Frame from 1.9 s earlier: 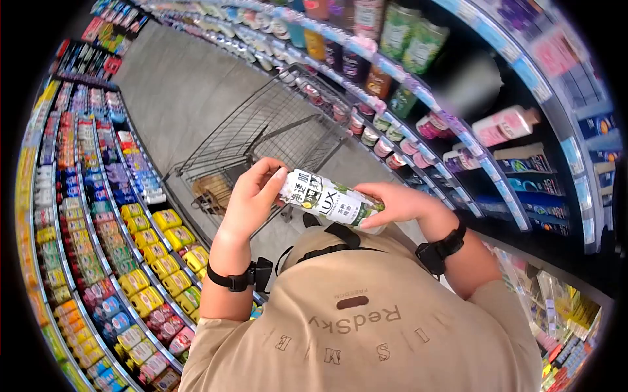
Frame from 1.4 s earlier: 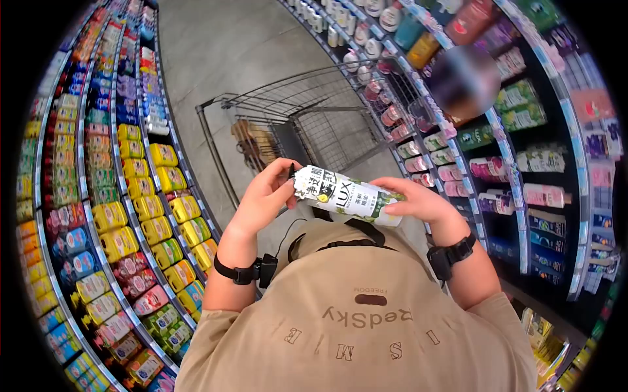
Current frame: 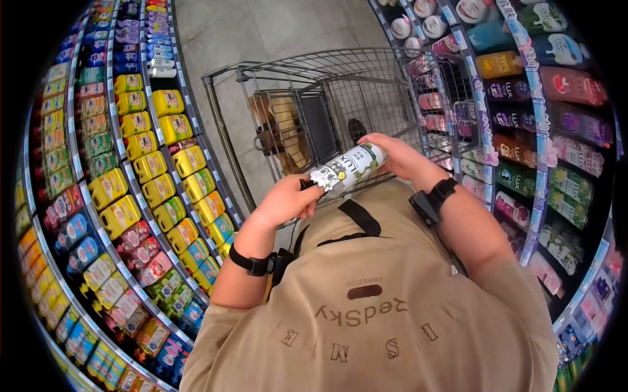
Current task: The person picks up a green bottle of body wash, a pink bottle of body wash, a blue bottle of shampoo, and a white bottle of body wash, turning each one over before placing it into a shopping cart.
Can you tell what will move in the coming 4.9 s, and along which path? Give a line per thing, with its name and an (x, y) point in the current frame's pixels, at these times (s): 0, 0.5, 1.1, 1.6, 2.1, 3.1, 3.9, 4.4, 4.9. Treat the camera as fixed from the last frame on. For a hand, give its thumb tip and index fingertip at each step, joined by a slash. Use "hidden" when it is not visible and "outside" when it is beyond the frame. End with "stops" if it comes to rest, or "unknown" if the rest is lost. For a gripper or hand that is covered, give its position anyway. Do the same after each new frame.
green and white LUX pump bottle: (348, 168) (350, 155) (349, 149) (350, 147) (345, 156) stops
left hand: (322, 190)/(317, 200) (352, 156)/(340, 163) (350, 159)/(335, 160) (352, 159)/(338, 161) (338, 140)/(332, 140) (280, 187)/(281, 182) (258, 174)/(224, 155) (359, 277)/(389, 278) unknown
right hand: (369, 135)/(360, 140) (367, 141)/(363, 140) (350, 150)/(348, 155) (353, 152)/(350, 154) (375, 140)/(371, 143) (428, 198)/(420, 194) (447, 236)/(440, 229) (470, 262)/(465, 254) (474, 286)/(471, 279)

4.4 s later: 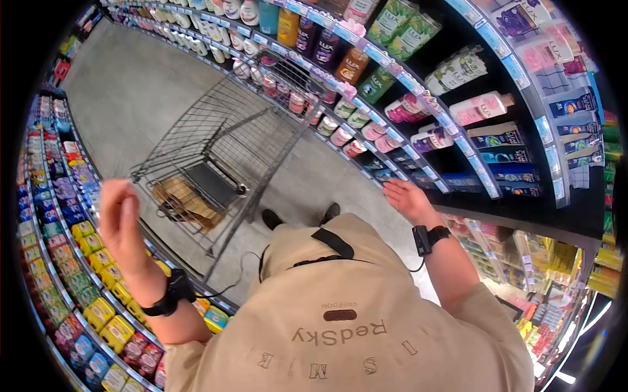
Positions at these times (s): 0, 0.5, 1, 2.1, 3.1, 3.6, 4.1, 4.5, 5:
right hand: (398, 179)/(389, 179) (435, 199)/(426, 196) (431, 217)/(424, 214) (423, 200)/(415, 198) (419, 208)/(412, 206) (419, 207)/(412, 206) (424, 209)/(417, 207) (429, 209)/(422, 207) (471, 173)/(464, 161)

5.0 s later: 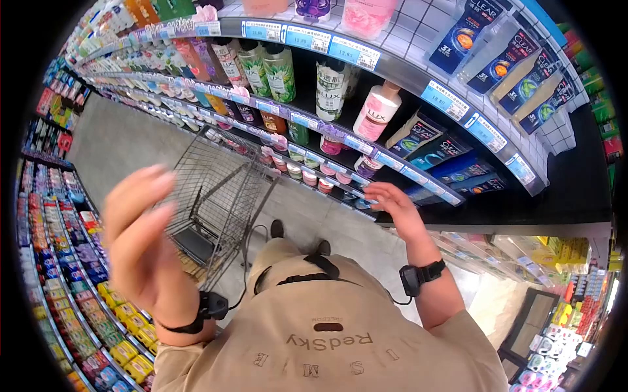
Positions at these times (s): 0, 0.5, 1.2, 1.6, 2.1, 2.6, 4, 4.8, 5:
green and white LUX pump bottle: (331, 89) (331, 89) (327, 95) (320, 99) (298, 169) (260, 240) (167, 308) (181, 248) (187, 241)
left hand: (169, 232)/(168, 203) (276, 114)/(291, 86) (327, 98)/(330, 78) (324, 110)/(331, 78) (310, 196)/(298, 141) (240, 246)/(226, 201) (152, 327)/(149, 317) (162, 255)/(164, 259) (176, 240)/(175, 248)
right hand: (380, 194)/(372, 184) (340, 142)/(353, 100) (333, 115)/(351, 81) (337, 138)/(346, 94) (330, 210)/(330, 163) (299, 278)/(288, 241) (164, 289)/(170, 287) (187, 229)/(190, 230) (191, 231)/(197, 232)

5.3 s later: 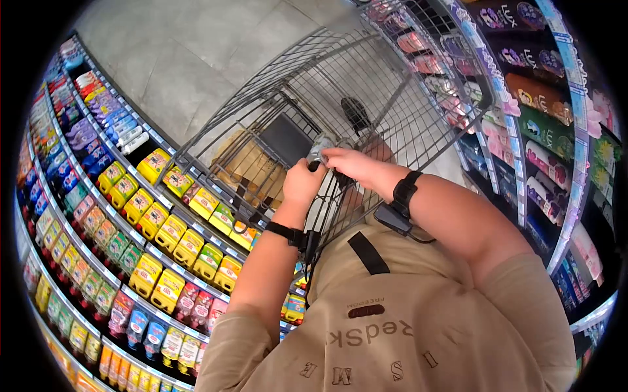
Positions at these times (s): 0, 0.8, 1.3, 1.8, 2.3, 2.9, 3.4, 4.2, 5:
green and white LUX pump bottle: (319, 150) (330, 142) (328, 150) stops
left hand: (325, 162)/(311, 168) (329, 150)/(318, 151) (321, 162)/(317, 160) (256, 247)/(252, 234) (183, 379)/(172, 362) outside unknown
right hand: (326, 161)/(320, 151) (347, 143)/(343, 140) (364, 141)/(360, 138) (377, 168)/(368, 159) outside outside outside (543, 340)/(560, 327) (577, 303)/(594, 294)

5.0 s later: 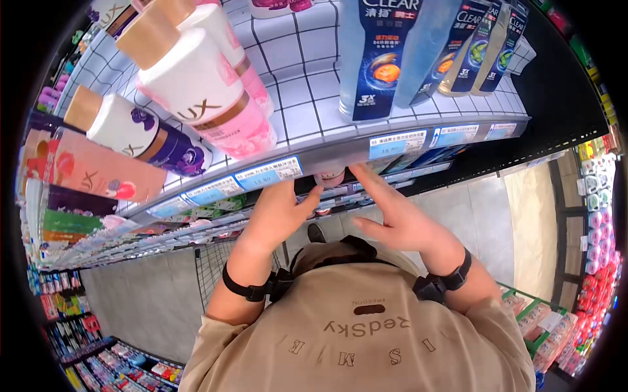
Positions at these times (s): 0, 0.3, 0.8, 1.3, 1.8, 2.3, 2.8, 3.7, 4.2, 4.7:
pink and white LUX body wash bottle: (332, 177) (332, 177) (325, 189) (355, 290) (338, 336) (303, 381) outside (267, 377) (267, 335) (272, 315)
left hand: (318, 186)/(308, 160) (331, 181)/(328, 163) (335, 200)/(323, 172) (377, 302)/(356, 287) (361, 359)/(329, 351) outside outside outside (259, 349)/(263, 353) (278, 321)/(281, 326)
right hand: (357, 217)/(354, 157) (353, 215)/(358, 158) (370, 229)/(354, 177) (384, 299)/(356, 270) (375, 329)/(351, 316) (335, 378)/(319, 369) outside (255, 364)/(261, 362) (262, 324)/(267, 321) (268, 325)/(273, 322)

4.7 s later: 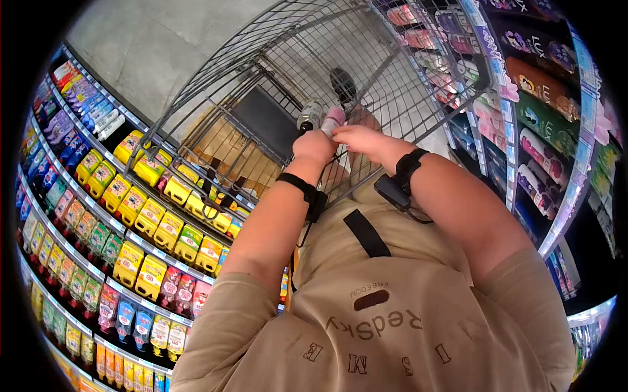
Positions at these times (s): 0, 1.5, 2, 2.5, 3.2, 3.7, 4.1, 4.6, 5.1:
left hand: (337, 140)/(321, 141) (245, 226)/(245, 215) (227, 249)/(229, 241) (262, 261)/(264, 252) (482, 281)/(486, 273) (512, 289)/(518, 284) (542, 278)/(551, 274) (566, 273)/(580, 265) (565, 282)/(575, 272)
right hand: (332, 137)/(329, 132) (368, 139)/(360, 127) (430, 222)/(424, 207) (458, 258)/(458, 248) (490, 292)/(494, 285) (499, 295)/(502, 289) (520, 307)/(529, 299) (543, 303)/(557, 296) (547, 303)/(560, 295)

